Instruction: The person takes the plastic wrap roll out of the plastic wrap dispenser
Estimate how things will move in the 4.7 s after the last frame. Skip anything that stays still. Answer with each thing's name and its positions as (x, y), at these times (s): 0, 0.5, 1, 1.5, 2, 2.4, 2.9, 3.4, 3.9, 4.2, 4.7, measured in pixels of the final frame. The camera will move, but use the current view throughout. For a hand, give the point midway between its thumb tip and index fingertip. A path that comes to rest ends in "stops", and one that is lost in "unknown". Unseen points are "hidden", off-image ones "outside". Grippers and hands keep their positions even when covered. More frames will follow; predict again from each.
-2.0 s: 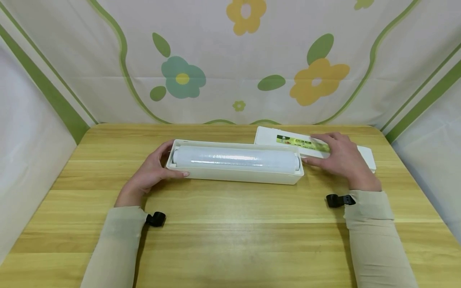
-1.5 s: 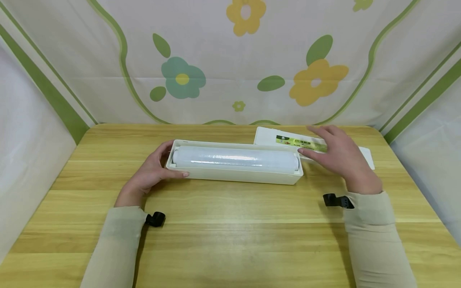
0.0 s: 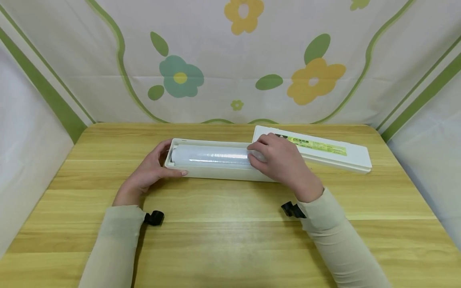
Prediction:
right hand: (251, 154) (241, 158) (239, 159) stops

